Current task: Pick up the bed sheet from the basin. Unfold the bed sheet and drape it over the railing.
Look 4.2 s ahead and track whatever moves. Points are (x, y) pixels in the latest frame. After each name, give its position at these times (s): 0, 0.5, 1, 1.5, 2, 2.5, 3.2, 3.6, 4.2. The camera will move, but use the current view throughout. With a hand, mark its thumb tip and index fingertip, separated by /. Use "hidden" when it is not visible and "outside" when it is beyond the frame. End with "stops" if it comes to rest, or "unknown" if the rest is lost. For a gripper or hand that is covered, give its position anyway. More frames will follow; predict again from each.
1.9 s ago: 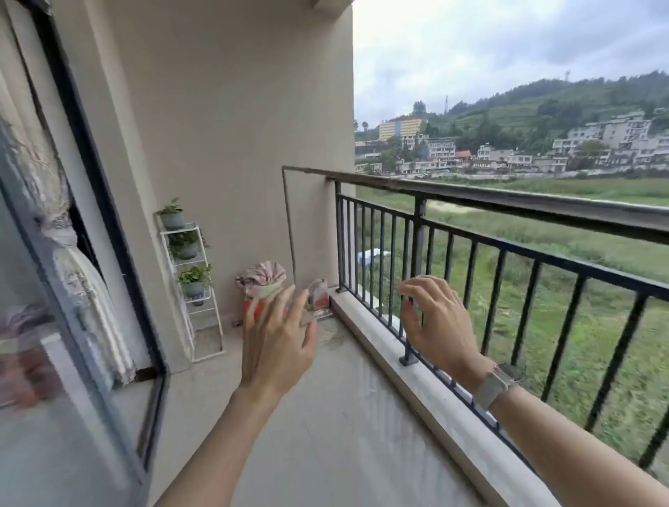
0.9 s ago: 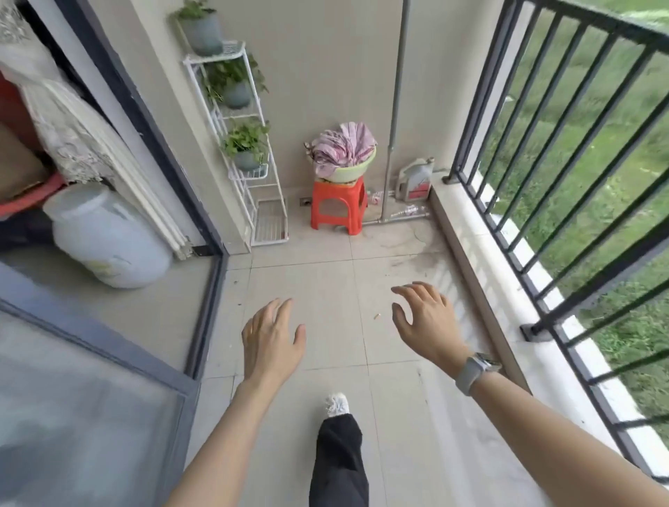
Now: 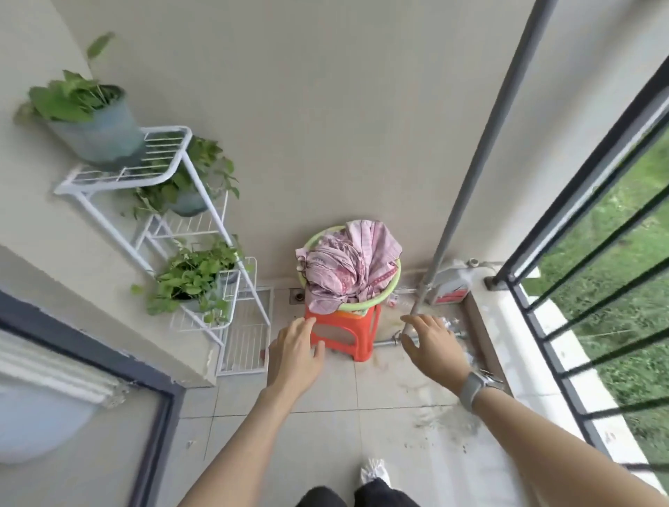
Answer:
pink floral bed sheet: (349, 263) (349, 263) (351, 255) (344, 226) (385, 48) (382, 54) (387, 17) (353, 37) (396, 52)
left hand: (319, 345)/(312, 321) (305, 273)/(302, 262) (316, 284)/(320, 267) (335, 200)/(339, 199) outside outside outside outside outside
right hand: (403, 338)/(404, 319) (348, 275)/(349, 274) (333, 284)/(339, 278) (361, 194)/(358, 197) outside outside outside outside outside

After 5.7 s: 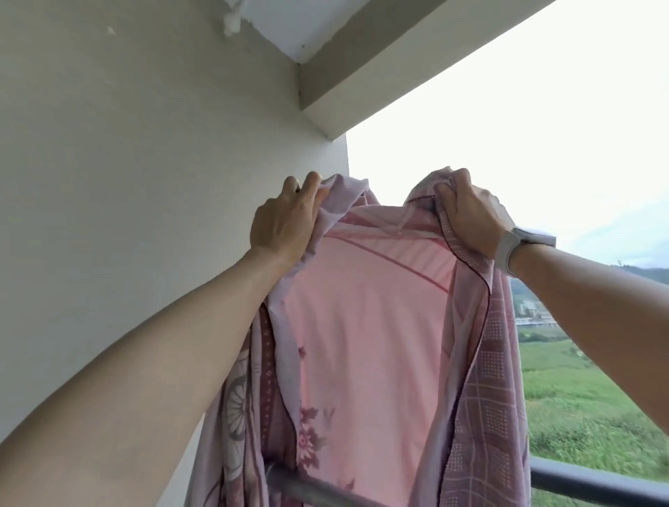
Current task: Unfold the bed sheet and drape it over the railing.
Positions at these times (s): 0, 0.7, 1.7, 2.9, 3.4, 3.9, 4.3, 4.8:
pink floral bed sheet: (371, 350) outside hidden hidden hidden outside outside outside
left hand: (325, 186)/(311, 176) outside unknown
right hand: (442, 179)/(453, 184) outside unknown

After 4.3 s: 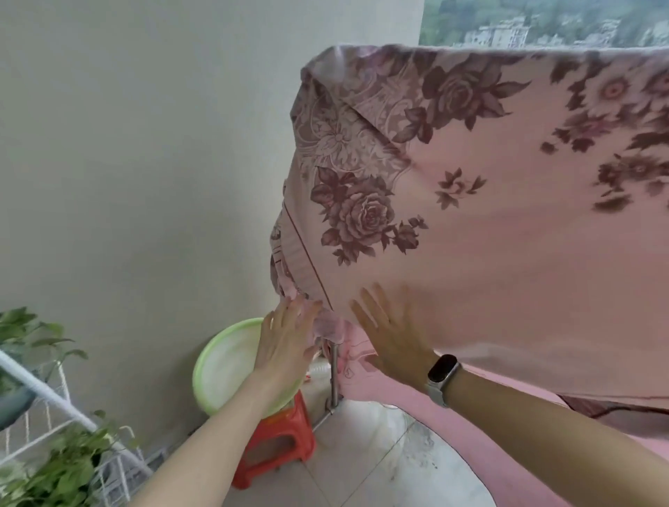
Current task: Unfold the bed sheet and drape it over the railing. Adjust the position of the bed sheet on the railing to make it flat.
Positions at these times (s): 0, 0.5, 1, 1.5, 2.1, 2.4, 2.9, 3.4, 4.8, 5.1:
pink floral bed sheet: (476, 246) (437, 210) (420, 216) (439, 239) (563, 325) (545, 299) (561, 244) outside hidden hidden
left hand: (317, 347)/(318, 303) (333, 260)/(327, 235) (321, 131)/(327, 138) (330, 190)/(340, 184) (364, 364)/(367, 308) (409, 310)/(421, 254) outside unknown
right hand: (371, 365)/(366, 302) (389, 228)/(383, 214) (343, 215)/(369, 175) (417, 195)/(413, 188) (433, 371)/(423, 313) (545, 323)/(543, 282) unknown

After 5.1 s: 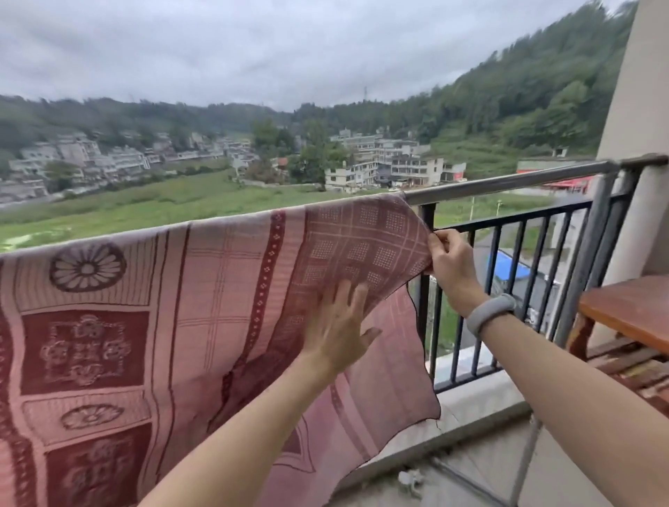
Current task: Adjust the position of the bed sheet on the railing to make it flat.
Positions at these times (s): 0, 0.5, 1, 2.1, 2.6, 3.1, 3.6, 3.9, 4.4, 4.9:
pink floral bed sheet: (183, 361) (281, 310) (423, 278) (519, 262) (560, 247) (546, 268) (552, 261) (544, 273) (234, 361) (234, 361)
left hand: (380, 333)/(359, 287) (424, 276)/(422, 281) (582, 255)/(565, 250) (581, 192)/(578, 175) (610, 181)/(602, 156) (585, 170)/(578, 162) (576, 172)/(571, 159) (578, 176)/(571, 163) (547, 175)/(531, 167) (349, 218)/(334, 196)
right hand: (430, 232)/(425, 236) (474, 196)/(470, 201) (592, 177)/(590, 182) (578, 226)/(575, 217) (622, 128)/(615, 139) (591, 219)/(594, 223) (622, 161)/(622, 160) (611, 199)/(608, 198) (575, 180)/(559, 168) (419, 216)/(395, 197)

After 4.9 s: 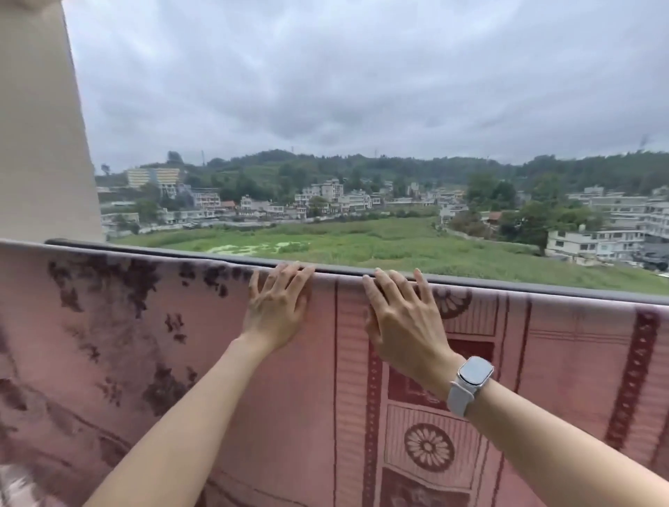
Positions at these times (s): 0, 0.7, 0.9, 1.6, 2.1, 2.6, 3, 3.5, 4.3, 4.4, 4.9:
pink floral bed sheet: (314, 387) (314, 387) (314, 387) (314, 387) outside outside outside outside outside outside outside
left hand: (312, 290)/(317, 267) outside outside outside outside outside outside outside outside outside outside
right hand: (377, 311)/(376, 284) (3, 350)/(0, 338) outside outside outside outside outside outside outside outside outside

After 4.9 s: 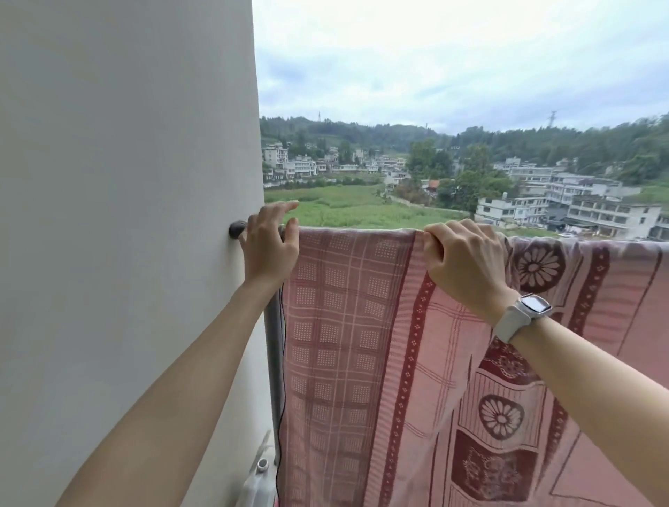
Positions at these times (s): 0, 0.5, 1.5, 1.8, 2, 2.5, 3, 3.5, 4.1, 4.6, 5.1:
pink floral bed sheet: (481, 371) (471, 358) (508, 390) (537, 395) (542, 409) (573, 392) outside outside outside outside outside
left hand: (295, 218)/(297, 202) (286, 213)/(293, 210) (403, 254)/(403, 236) (386, 249)/(394, 238) (381, 253)/(383, 243) (536, 260)/(538, 229) (579, 242)/(528, 232) outside/(636, 241) outside outside outside
right hand: (426, 234)/(427, 236) (391, 219)/(390, 221) (520, 252)/(525, 231) (540, 254)/(537, 249) (533, 279)/(530, 276) outside outside outside outside outside outside

